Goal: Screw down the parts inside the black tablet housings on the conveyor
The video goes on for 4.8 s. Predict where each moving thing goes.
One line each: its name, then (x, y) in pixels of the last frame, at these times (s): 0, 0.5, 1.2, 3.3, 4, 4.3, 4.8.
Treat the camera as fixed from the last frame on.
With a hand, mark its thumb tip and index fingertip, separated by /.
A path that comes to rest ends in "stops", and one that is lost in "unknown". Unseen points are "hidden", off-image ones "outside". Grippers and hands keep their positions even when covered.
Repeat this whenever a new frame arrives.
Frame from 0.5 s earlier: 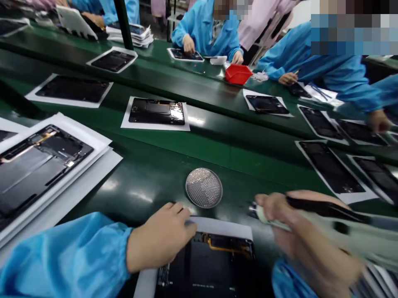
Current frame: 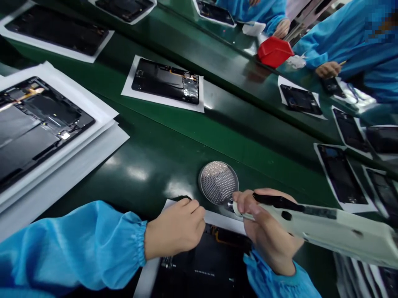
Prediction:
white electric screwdriver: (323, 228) (315, 224) outside (320, 267) (309, 225) (305, 223) (304, 221)
left hand: (199, 222)/(194, 226) (198, 225)/(196, 227) (196, 215)/(195, 218) (207, 229)/(205, 223) (208, 232)/(209, 224) stops
right hand: (252, 204)/(262, 195) (249, 203)/(258, 194) (284, 253)/(307, 246) (250, 226)/(258, 218) (249, 202)/(261, 193) (247, 201)/(258, 192) (244, 199)/(254, 195)

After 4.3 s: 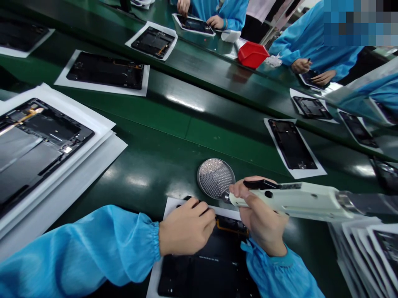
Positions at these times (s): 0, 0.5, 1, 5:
white electric screwdriver: (292, 200) (292, 199) (319, 248) outside
black tablet housing on white sheet: (205, 257) (205, 255) (206, 256) (156, 95)
black tablet housing on white sheet: (292, 144) (292, 144) (292, 144) (256, 120)
left hand: (212, 228)/(212, 220) (211, 229)/(212, 219) (210, 225)/(207, 219) (237, 132)/(238, 116)
right hand: (242, 190)/(251, 180) (240, 189)/(248, 184) (250, 220)/(258, 210) outside

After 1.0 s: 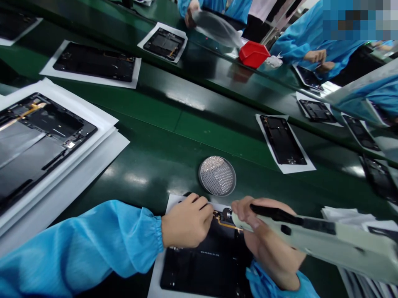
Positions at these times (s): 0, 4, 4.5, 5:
white electric screwdriver: (320, 240) outside (390, 225) (304, 198)
black tablet housing on white sheet: (206, 252) (158, 93) stops
black tablet housing on white sheet: (282, 140) (337, 122) (256, 268) (221, 253)
left hand: (211, 221)/(208, 216) (238, 130)/(239, 115) (200, 218)/(222, 211) (208, 214)/(206, 215)
right hand: (252, 214)/(260, 205) outside unknown

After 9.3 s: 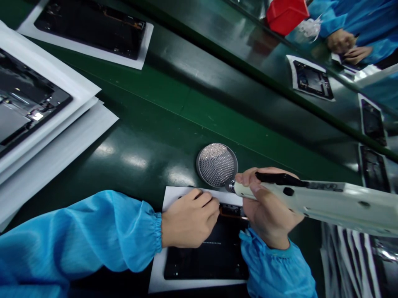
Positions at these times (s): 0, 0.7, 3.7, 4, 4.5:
white electric screwdriver: (320, 201) (339, 254) (364, 203) (366, 199) (369, 220)
black tablet housing on white sheet: (207, 243) (207, 241) (179, 75) stops
round metal screw tray: (217, 165) (217, 165) (217, 163) (226, 168) (222, 167)
left hand: (215, 222)/(217, 209) (214, 221)/(216, 209) (203, 158)/(217, 131) (204, 185)/(223, 140) (212, 186)/(226, 145)
right hand: (252, 181)/(264, 173) (264, 219)/(282, 210) (340, 208)/(337, 198) (325, 188)/(311, 176) (304, 192)/(316, 180)

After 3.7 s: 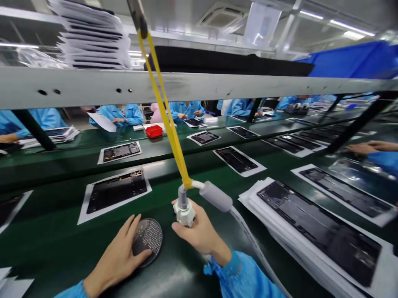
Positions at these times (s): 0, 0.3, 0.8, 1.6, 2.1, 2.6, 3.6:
white electric screwdriver: (184, 210) (200, 201) (201, 213) (154, 215) (156, 215) (157, 214) (159, 213)
round metal screw tray: (146, 241) (151, 241) (149, 242) (147, 253) stops
left hand: (146, 244)/(142, 215) (156, 272)/(148, 218) (165, 266)/(150, 220) (156, 283)/(157, 221) stops
right hand: (174, 223)/(175, 217) (181, 212)/(185, 206) (179, 221)/(186, 207) (140, 228)/(142, 218) (141, 227)/(145, 218) stops

